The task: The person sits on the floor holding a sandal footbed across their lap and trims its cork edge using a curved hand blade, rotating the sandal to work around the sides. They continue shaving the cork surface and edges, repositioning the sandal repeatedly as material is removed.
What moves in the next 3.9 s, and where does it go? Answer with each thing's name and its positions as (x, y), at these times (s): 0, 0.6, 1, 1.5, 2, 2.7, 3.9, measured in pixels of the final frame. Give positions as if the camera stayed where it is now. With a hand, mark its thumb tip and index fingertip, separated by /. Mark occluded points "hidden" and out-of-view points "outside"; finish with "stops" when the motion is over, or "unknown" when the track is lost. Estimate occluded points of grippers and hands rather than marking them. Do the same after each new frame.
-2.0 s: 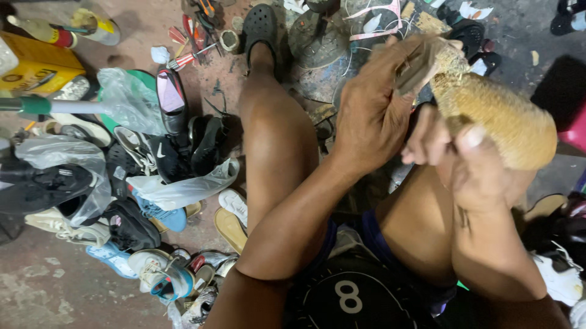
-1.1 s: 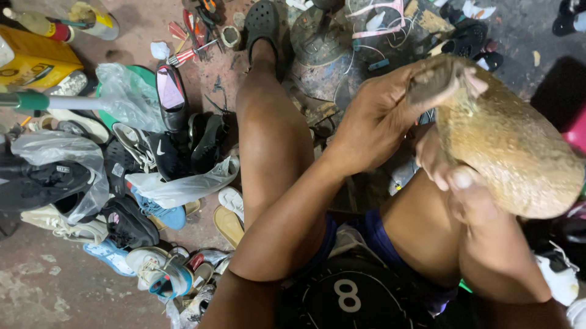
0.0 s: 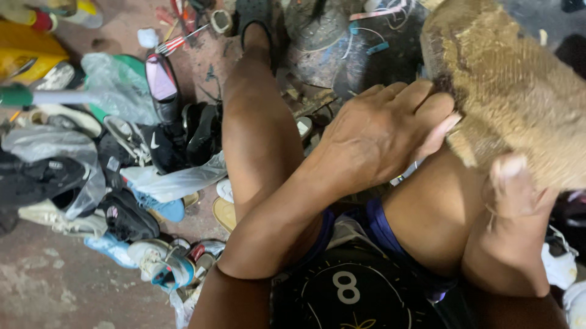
brown buckled sandal with cork footbed: (508, 82) (505, 74) (516, 78) (512, 82) (507, 55) (466, 78) (466, 83)
left hand: (452, 128)/(437, 112) (450, 106)/(438, 106) (467, 138)/(433, 114) (464, 133)/(436, 139) (437, 118)/(438, 59) (459, 105)/(466, 49) (437, 72)/(440, 45)
right hand: (490, 156)/(506, 134) (484, 138)/(495, 120) (496, 174)/(494, 146) (510, 143)/(525, 103) (556, 88)/(503, 78) (559, 71)/(511, 99) (513, 90)/(477, 143)

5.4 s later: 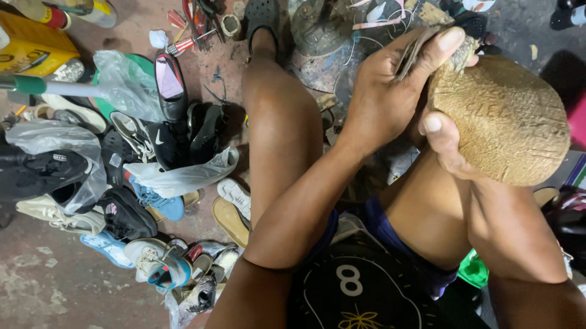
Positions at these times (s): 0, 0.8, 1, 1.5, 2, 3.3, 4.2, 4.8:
brown buckled sandal with cork footbed: (481, 105) (479, 87) (481, 83) (473, 72) (467, 76) (378, 70) (384, 3) (387, 8)
left hand: (446, 42)/(454, 45) (450, 103)/(449, 53) (438, 102)/(447, 58) (444, 75)/(443, 57) (443, 65)/(445, 60) (331, 36)/(333, 32) (314, 36)/(333, 16) (350, 30)/(360, 27)
right hand: (449, 105)/(440, 106) (578, 69)/(517, 141) (577, 74)/(517, 141) (573, 65)/(512, 131) (561, 64)/(506, 132) (465, 127)/(454, 102) (340, 58)/(346, 32) (344, 77)/(345, 48)

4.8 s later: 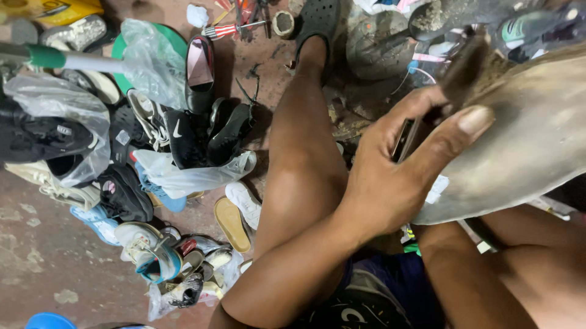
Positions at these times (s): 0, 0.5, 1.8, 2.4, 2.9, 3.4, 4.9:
brown buckled sandal with cork footbed: (513, 123) (474, 76) (456, 210) (431, 171) (456, 200) (472, 210) (471, 233)
dark curved hand blade: hidden hidden (525, 292) (489, 255) (512, 289) (518, 289) (502, 322)
left hand: (458, 131)/(464, 122) (408, 62)/(403, 57) (421, 215)/(428, 178) (409, 149)/(394, 136) (417, 217)/(409, 191) (432, 231)/(425, 202) (429, 252)/(428, 229)
right hand: (395, 121)/(406, 93) (385, 147)/(384, 118) (569, 319)/(550, 287) (550, 296)/(500, 252) (501, 281)/(507, 243) (511, 288)/(531, 237) (491, 310)/(521, 263)

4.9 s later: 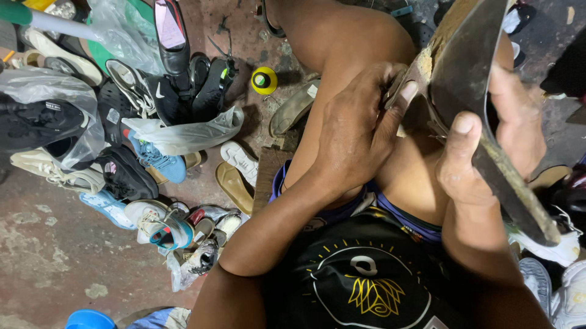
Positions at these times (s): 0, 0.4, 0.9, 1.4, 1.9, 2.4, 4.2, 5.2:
brown buckled sandal with cork footbed: (438, 59) (444, 57) (445, 61) (445, 62) (444, 58) (443, 63) outside outside
dark curved hand blade: (481, 128) (489, 129) (521, 134) (508, 129) (503, 130) (544, 136) (389, 42) hidden
left hand: (404, 99)/(397, 74) (407, 105)/(405, 76) (404, 113)/(407, 79) (411, 117)/(413, 87) (409, 114)/(414, 81) (407, 109)/(408, 86) outside outside
right hand: (464, 112)/(490, 65) (470, 113)/(488, 74) (499, 121)/(518, 66) (483, 117)/(501, 74) (482, 119)/(496, 83) (520, 116)/(525, 72) (389, 14)/(386, 12) outside

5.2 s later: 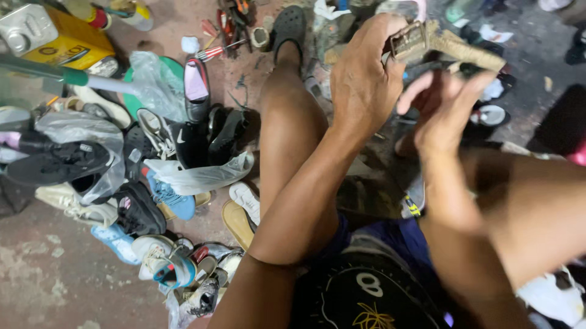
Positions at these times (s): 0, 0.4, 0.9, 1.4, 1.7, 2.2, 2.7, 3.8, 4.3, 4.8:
brown buckled sandal with cork footbed: (426, 44) (489, 53) (483, 61) (516, 55) (490, 58) (479, 56) (491, 67) (493, 73) (457, 96) (429, 186)
left hand: (395, 59)/(398, 21) (457, 95)/(461, 52) (415, 43)/(432, 26) (453, 73)/(461, 37) (434, 41)/(441, 33) (438, 38)/(437, 12) (430, 95)/(476, 32) (480, 70)/(478, 48) (459, 62)/(444, 58) (518, 143)/(506, 86)
right hand: (502, 60)/(414, 77) (515, 71)/(481, 60) (451, 102)/(445, 70) (478, 104)/(470, 67) (439, 107)/(469, 48) (486, 78)/(468, 43) (580, 59)/(542, 85) (560, 96)/(523, 136) (585, 180)/(510, 187) (499, 147)/(478, 137)

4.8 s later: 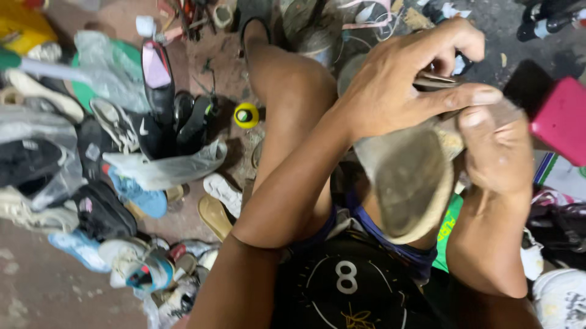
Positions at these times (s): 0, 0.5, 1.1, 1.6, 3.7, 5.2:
brown buckled sandal with cork footbed: (407, 155) (417, 105) (421, 111) (441, 132) (418, 82) (395, 146)
left hand: (492, 101)/(478, 44) (455, 179)/(418, 100) (412, 145)/(428, 118) (423, 157)/(426, 133) (416, 49)/(409, 55) (398, 133)/(381, 123)
right hand: (473, 109)/(451, 104) (452, 132)/(443, 140) (446, 130)/(429, 147) (471, 136)/(450, 134) (472, 86)/(447, 113) (393, 170)/(382, 163)

